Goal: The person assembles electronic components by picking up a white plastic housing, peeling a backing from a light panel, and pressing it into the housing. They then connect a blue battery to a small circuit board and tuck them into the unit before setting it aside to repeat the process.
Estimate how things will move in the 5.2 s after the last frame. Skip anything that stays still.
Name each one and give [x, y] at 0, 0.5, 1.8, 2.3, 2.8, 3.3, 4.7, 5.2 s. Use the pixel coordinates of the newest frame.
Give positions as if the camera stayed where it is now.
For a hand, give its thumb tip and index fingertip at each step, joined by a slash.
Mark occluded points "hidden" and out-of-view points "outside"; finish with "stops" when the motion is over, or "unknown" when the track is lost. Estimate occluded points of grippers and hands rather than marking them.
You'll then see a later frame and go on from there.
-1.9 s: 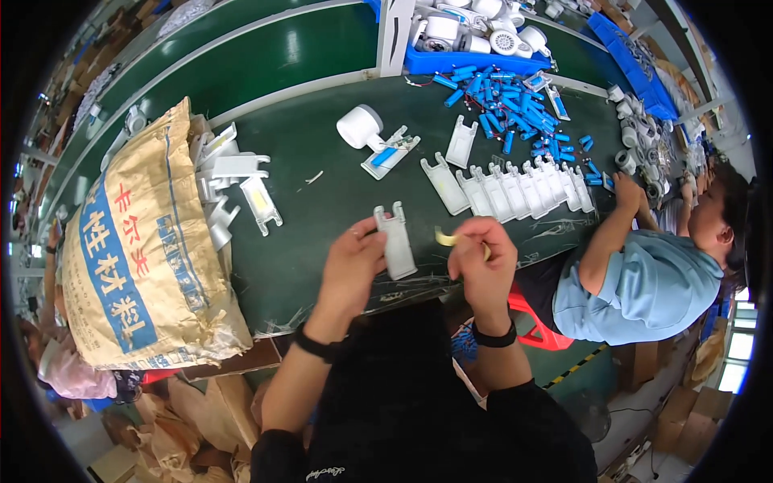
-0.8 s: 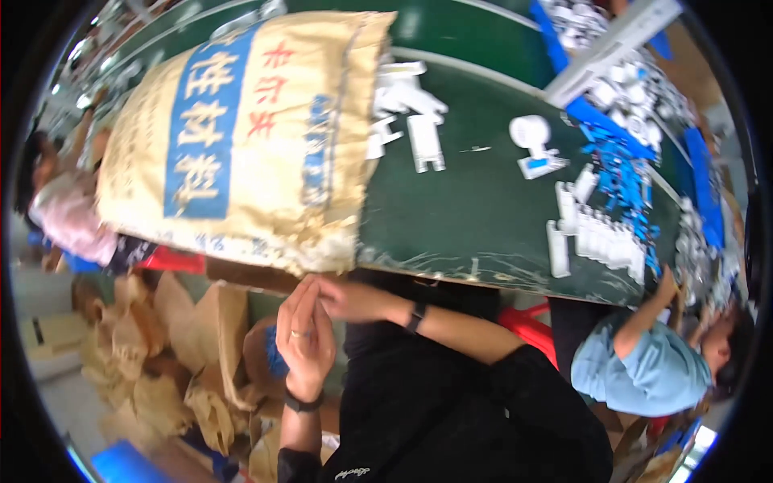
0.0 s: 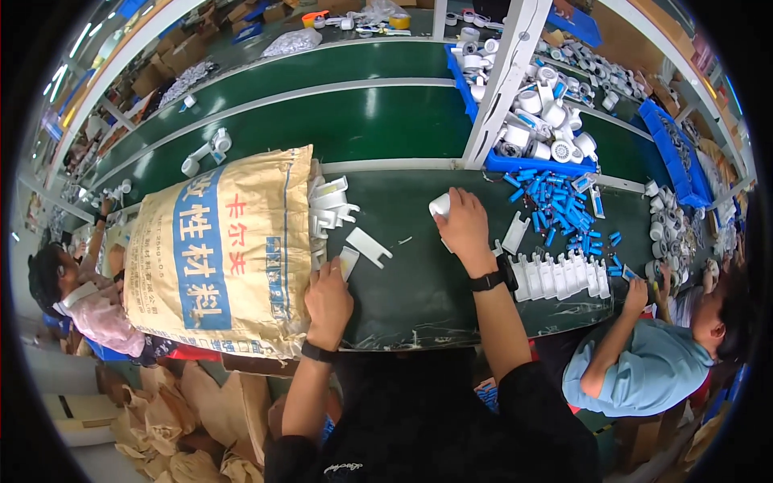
white plastic housing: [347, 262] [372, 282] [410, 283] [494, 202] stops
white fan head with battery handle: [443, 209] [453, 221] [453, 221] [453, 221] [457, 225] [426, 242] [369, 100] [367, 121]
yellow backing strip: hidden [367, 284] [408, 288] [505, 306] hidden hidden hidden hidden
left hand: [344, 286]/[337, 260] [350, 297]/[358, 256] [402, 272]/[409, 255] [486, 188]/[485, 186] [435, 227]/[455, 203] [394, 239]/[431, 226] [369, 114]/[367, 93] [358, 138]/[340, 104]
right hand: [439, 216]/[452, 188] [382, 277]/[376, 243] [422, 304]/[420, 296] [512, 309]/[516, 307] [496, 299]/[490, 291] [445, 262]/[451, 235] [388, 117]/[388, 119] [375, 137]/[378, 138]

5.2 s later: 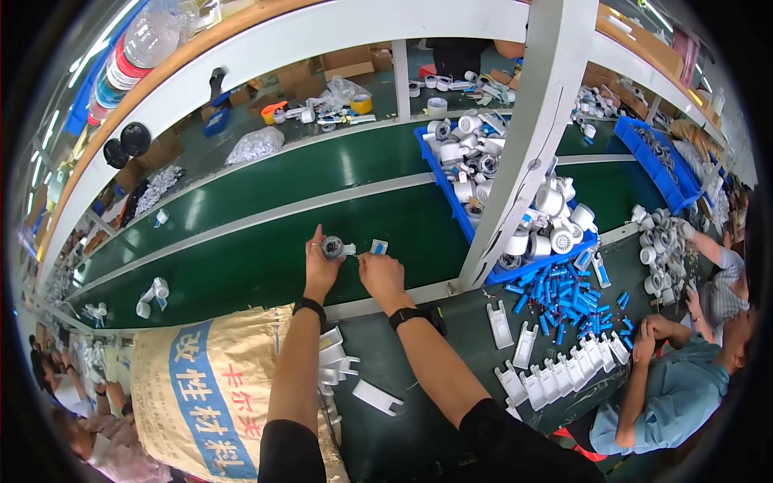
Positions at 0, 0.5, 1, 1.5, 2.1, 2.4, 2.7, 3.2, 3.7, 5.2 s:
white plastic housing: [377, 397] [374, 390] [424, 458] [435, 459] [433, 469] [419, 467] [425, 468] [442, 468] [482, 397] [482, 397]
white fan head with battery handle: [350, 249] [332, 301] stops
yellow backing strip: hidden hidden [427, 461] [436, 459] [434, 465] [419, 459] [422, 457] [443, 446] [484, 392] hidden
left hand: [343, 260]/[317, 224] [344, 390]/[344, 363] [400, 422]/[393, 404] [428, 451]/[418, 435] [432, 481]/[420, 442] [410, 468]/[403, 431] [419, 468]/[413, 432] [435, 470]/[434, 434] [464, 409]/[456, 391] outside/[339, 476]
right hand: [362, 261]/[365, 260] [377, 406]/[391, 387] [458, 414]/[463, 406] [469, 445]/[464, 438] [441, 458]/[431, 469] [445, 474]/[445, 467] [440, 477]/[433, 476] [459, 453]/[461, 453] [536, 429]/[535, 428] [333, 467]/[330, 463]

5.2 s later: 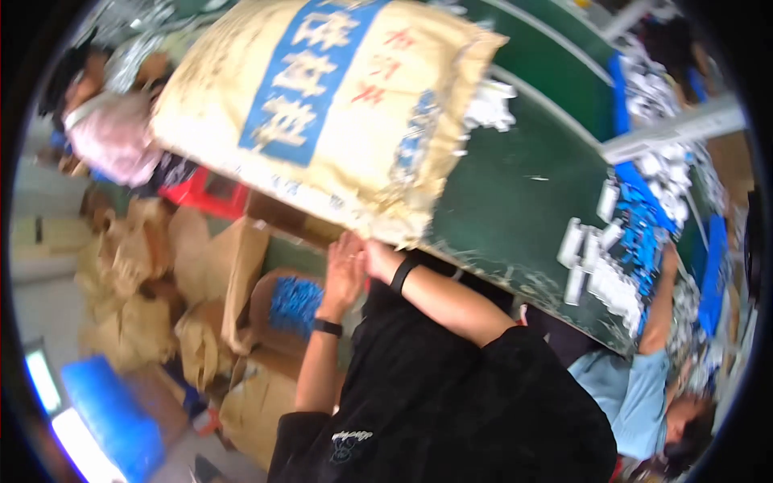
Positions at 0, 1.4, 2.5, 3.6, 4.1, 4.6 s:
white plastic housing: hidden [537, 204] [541, 210] [266, 325] [421, 274] [571, 252]
left hand: [357, 259]/[355, 246] [517, 154]/[529, 185] [531, 206]/[532, 184] [262, 336]/[242, 294] [404, 287]/[400, 233] [556, 258]/[559, 217]
right hand: [350, 236]/[347, 231] [541, 221]/[561, 178] [541, 236]/[548, 228] [343, 232]/[343, 221] [434, 308]/[432, 305] [614, 246]/[624, 251]

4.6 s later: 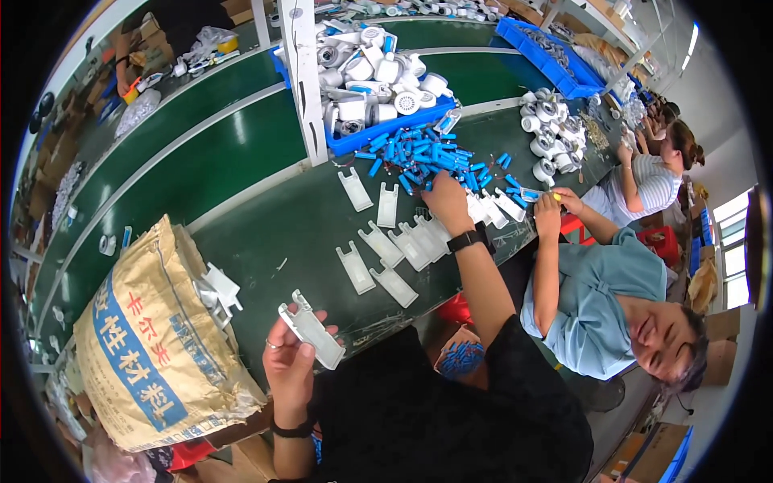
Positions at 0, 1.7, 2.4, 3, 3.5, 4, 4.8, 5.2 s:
white plastic housing: [312, 331] [280, 273] stops
blue battery with wire: hidden [434, 159] [460, 147] [424, 119] [275, 235] [267, 260] [267, 307] [267, 303]
blue battery with wire: hidden hidden hidden [415, 164] [271, 315] [262, 313] [250, 349] [243, 346]
left hand: [309, 345]/[292, 305] [351, 248]/[338, 220] [429, 235]/[416, 171] [419, 210]/[392, 170] [259, 290]/[270, 293] [272, 308]/[267, 296] [239, 325]/[244, 322] [230, 327]/[235, 324]
right hand: [427, 190]/[439, 181] [434, 171]/[437, 161] [454, 154]/[454, 149] [421, 127]/[413, 123] [272, 251]/[263, 243] [264, 267]/[261, 263] [261, 302]/[259, 307] [269, 310]/[257, 298]

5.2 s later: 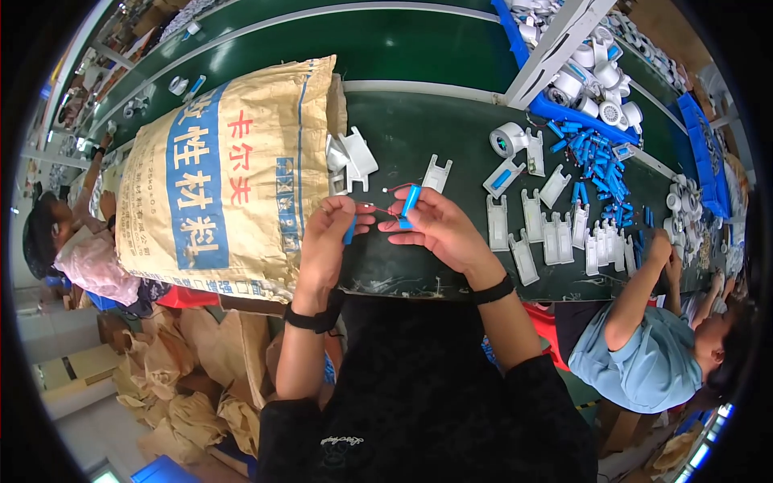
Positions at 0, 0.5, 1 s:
blue battery with wire: [411, 202] [409, 244] [478, 228]
blue battery with wire: [350, 229] [356, 224] [389, 207]
left hand: [349, 202]/[355, 202] [342, 191]/[354, 193] [402, 197]/[394, 178]
right hand: [412, 210]/[400, 190] [411, 230]/[396, 236] [483, 224]/[473, 213]

